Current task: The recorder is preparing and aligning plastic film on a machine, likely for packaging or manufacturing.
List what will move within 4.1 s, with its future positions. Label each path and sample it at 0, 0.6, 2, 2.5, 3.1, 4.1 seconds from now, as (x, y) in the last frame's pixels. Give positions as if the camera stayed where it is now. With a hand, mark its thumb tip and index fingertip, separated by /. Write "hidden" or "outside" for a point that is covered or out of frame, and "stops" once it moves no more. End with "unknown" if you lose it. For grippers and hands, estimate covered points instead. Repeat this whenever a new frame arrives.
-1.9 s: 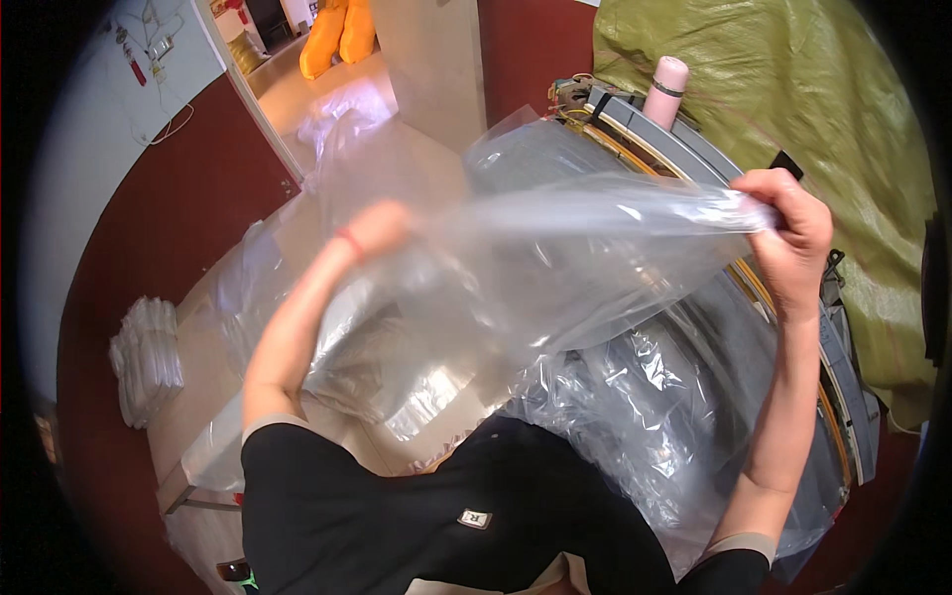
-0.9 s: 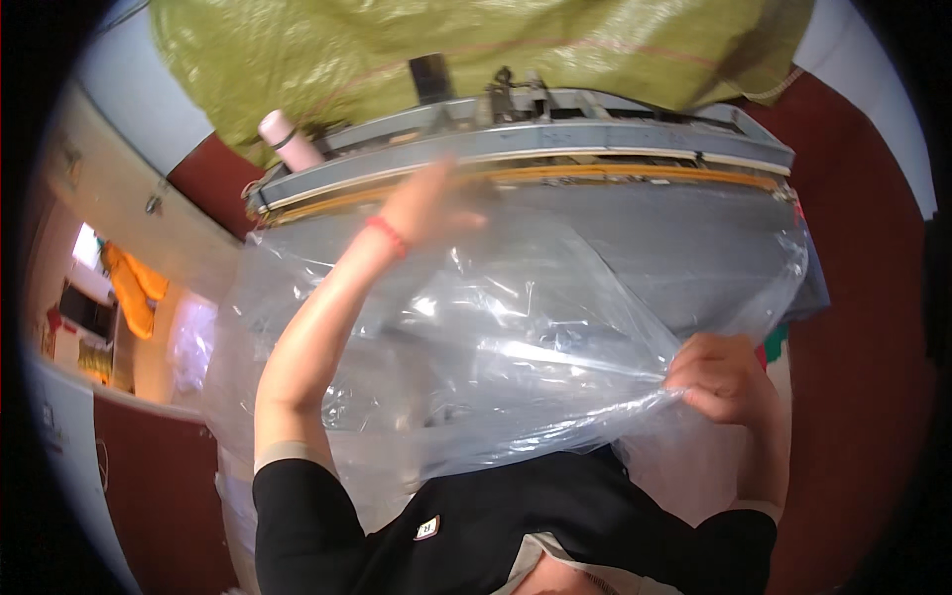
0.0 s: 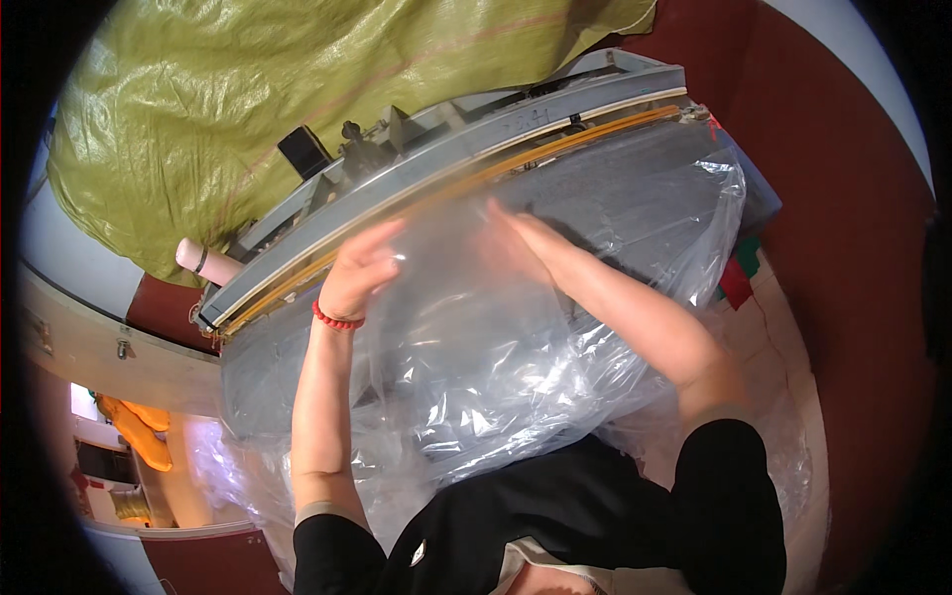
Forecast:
large clear plastic film: (498, 342) (554, 312) (460, 364) (478, 347) (506, 315) (502, 312)
left hand: (394, 272)/(401, 225) (423, 302)/(419, 303) (322, 327)/(317, 326) (299, 306)/(301, 310) (272, 319)/(274, 328) (273, 332)/(275, 335)
right hand: (495, 204)/(478, 239) (649, 168)/(662, 154) (750, 151)/(749, 153) (750, 139)/(745, 137) (679, 134)/(678, 139) (682, 132)/(679, 138)

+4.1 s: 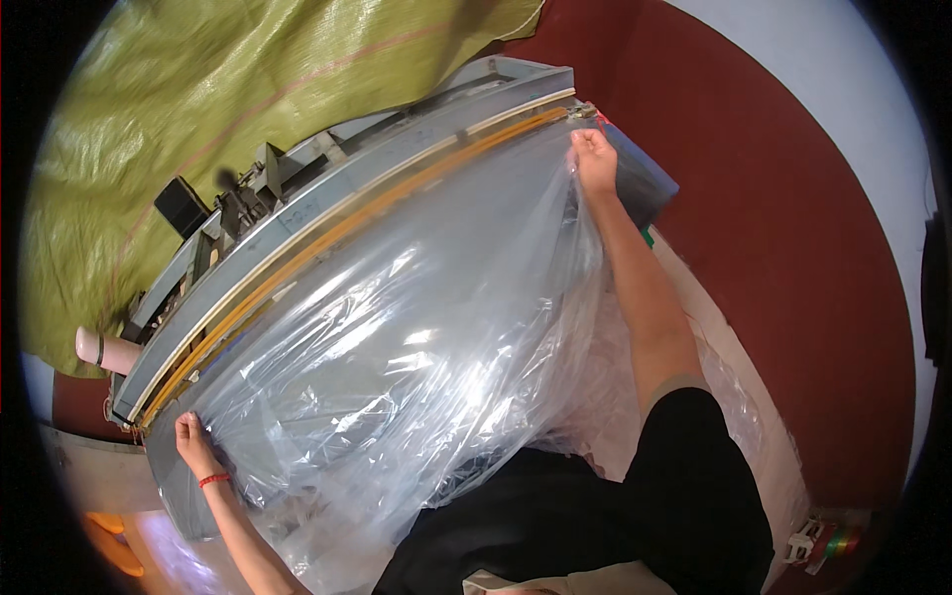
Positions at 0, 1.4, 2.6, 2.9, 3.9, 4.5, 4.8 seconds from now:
large clear plastic film: (416, 350) (366, 348) (412, 409) (457, 380) (395, 409) (424, 380) (397, 407)
left hand: (189, 413)/(193, 416) (168, 385)/(169, 386) (221, 416)/(218, 409) (383, 335)/(380, 341) (204, 422)/(191, 398) (277, 455)/(248, 430) (233, 409)/(224, 403)
right hand: (576, 133)/(573, 138) (559, 109)/(564, 114) (584, 164)/(587, 163) (583, 167)/(585, 167) (582, 167)/(583, 167) (623, 175)/(622, 174) (642, 172)/(638, 171)

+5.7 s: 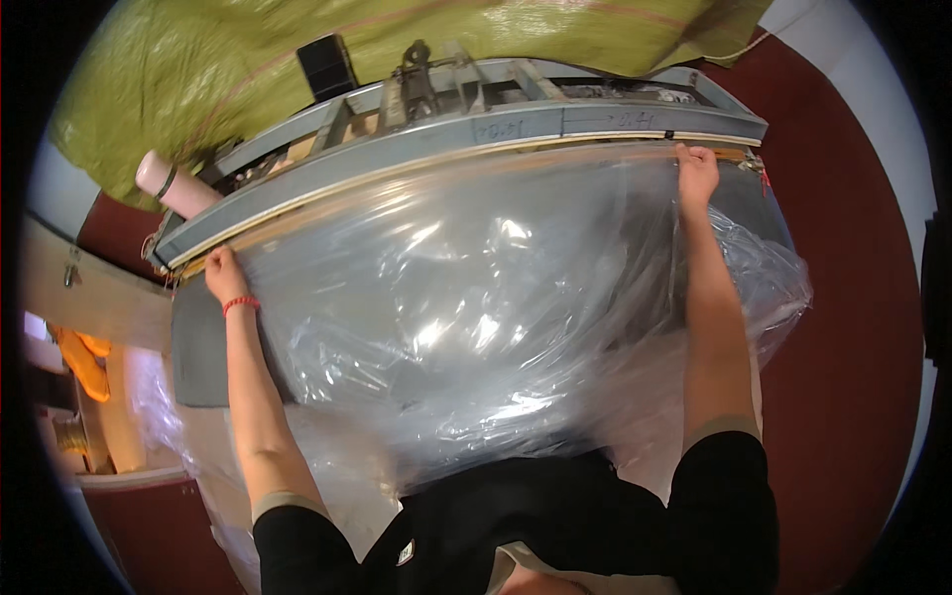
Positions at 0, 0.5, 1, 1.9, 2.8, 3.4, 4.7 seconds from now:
large clear plastic film: (476, 305) (489, 307) (501, 324) (418, 423) (374, 458) (373, 448) (349, 409)
left hand: (224, 245)/(228, 254) (213, 253)/(215, 256) (287, 418)/(271, 402) (315, 457)/(258, 377) (283, 325)/(262, 326) (290, 343)/(305, 339) (105, 329)/(97, 330)
right hand: (680, 145)/(686, 152) (693, 142)/(692, 145) (784, 302)/(777, 304) (426, 174)/(420, 118) (328, 345)/(298, 296) (329, 326)/(312, 310) (803, 236)/(807, 239)

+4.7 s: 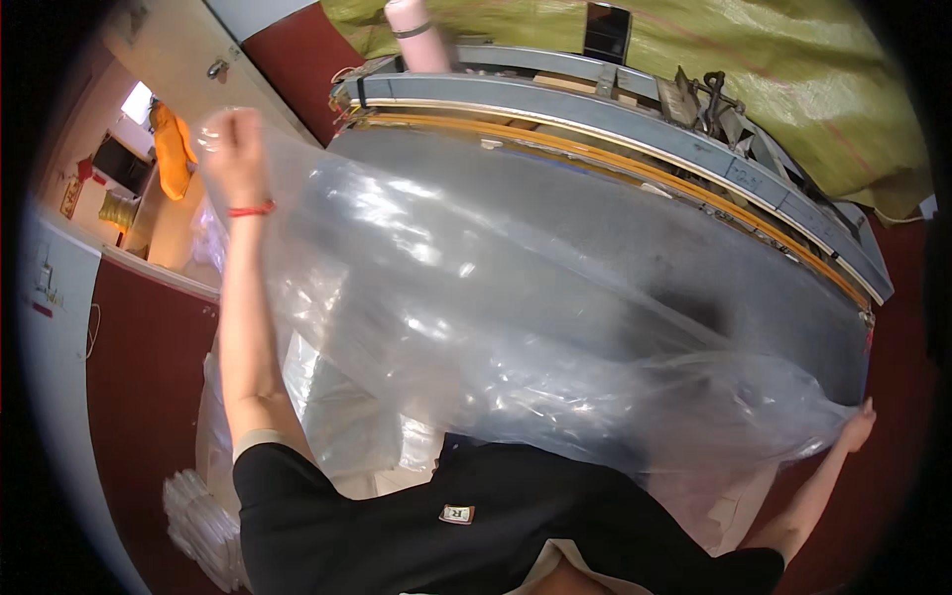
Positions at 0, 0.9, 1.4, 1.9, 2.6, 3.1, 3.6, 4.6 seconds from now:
large clear plastic film: (498, 327) (657, 392) (698, 405) (573, 406) (560, 342) (571, 355) (581, 367) (645, 298)
left hand: (255, 115)/(243, 113) (738, 342)/(735, 336) (681, 487)/(708, 480) (195, 281)/(190, 259) (374, 250)/(367, 224) (436, 224)/(430, 212) (436, 227)/(431, 218) (395, 125)/(393, 128)
right hand: (870, 401)/(870, 406) (858, 362)/(858, 375) (855, 353)/(855, 362) (855, 352)/(856, 362) (859, 357)/(859, 365) (884, 386)/(878, 381) (891, 421)/(890, 415) (854, 294)/(854, 302)

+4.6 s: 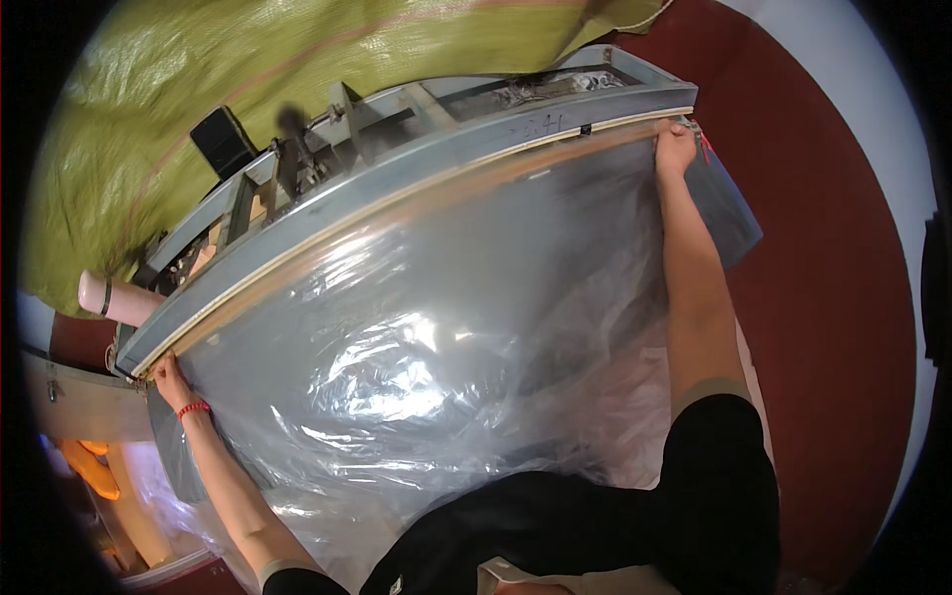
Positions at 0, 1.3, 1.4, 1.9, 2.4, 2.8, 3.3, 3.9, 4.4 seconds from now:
large clear plastic film: (431, 342) (380, 470) (372, 490) (430, 461) (356, 461) (469, 391) (507, 375) (503, 403) (490, 459)
left hand: (170, 346)/(171, 350) (202, 431)/(201, 430) (199, 447)/(197, 445) (286, 524)/(282, 518) (103, 436)/(90, 436) (159, 406)/(150, 404) (604, 389)/(611, 320) (590, 506)/(600, 460) (328, 566)/(332, 553)
right hand: (670, 124)/(676, 131) (406, 271)/(385, 202) (272, 389)/(241, 341) (654, 190)/(656, 191) (778, 206)/(780, 215) (746, 199)/(751, 203) (748, 198)/(751, 200) (742, 190)/(746, 193) (740, 187)/(747, 187)

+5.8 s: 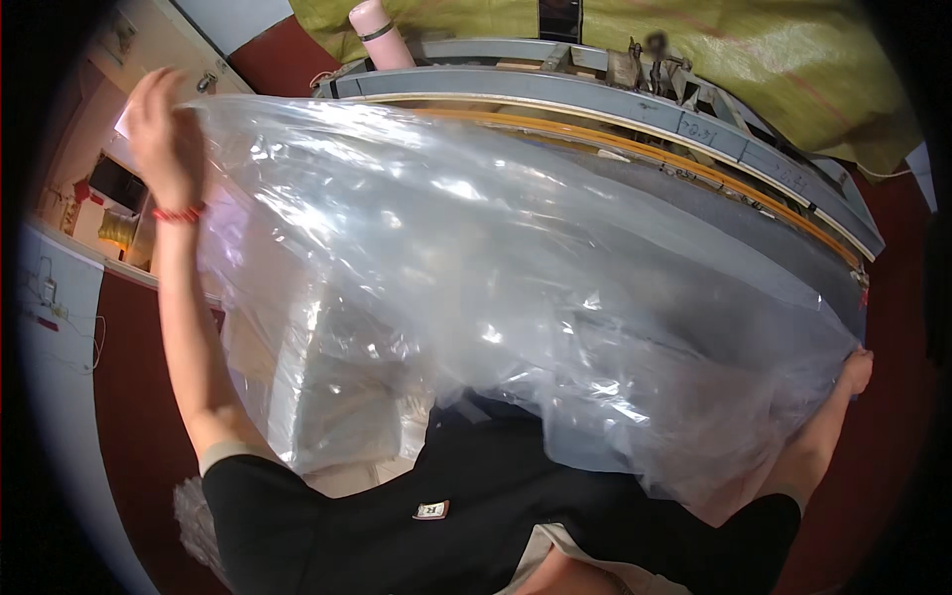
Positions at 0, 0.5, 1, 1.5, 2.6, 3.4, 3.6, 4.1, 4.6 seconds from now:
large clear plastic film: (506, 290) (534, 307) (550, 298) (604, 288) (593, 283) (508, 325) (544, 342) (534, 300) (623, 308)
left hand: (195, 105)/(197, 77) (400, 225)/(406, 193) (441, 160)/(438, 146) (357, 124)/(359, 134) (358, 135)/(360, 133) (357, 315)/(366, 315) (366, 339)/(371, 342) (255, 121)/(244, 113) (316, 154)/(304, 159)
right hand: (863, 344)/(864, 354) (863, 345)/(863, 353) (874, 368)/(869, 367) (870, 292)/(866, 296) (872, 285)/(872, 287) (605, 195)/(614, 197) (834, 306)/(832, 305) (873, 391)/(871, 397) (861, 362)/(864, 369)

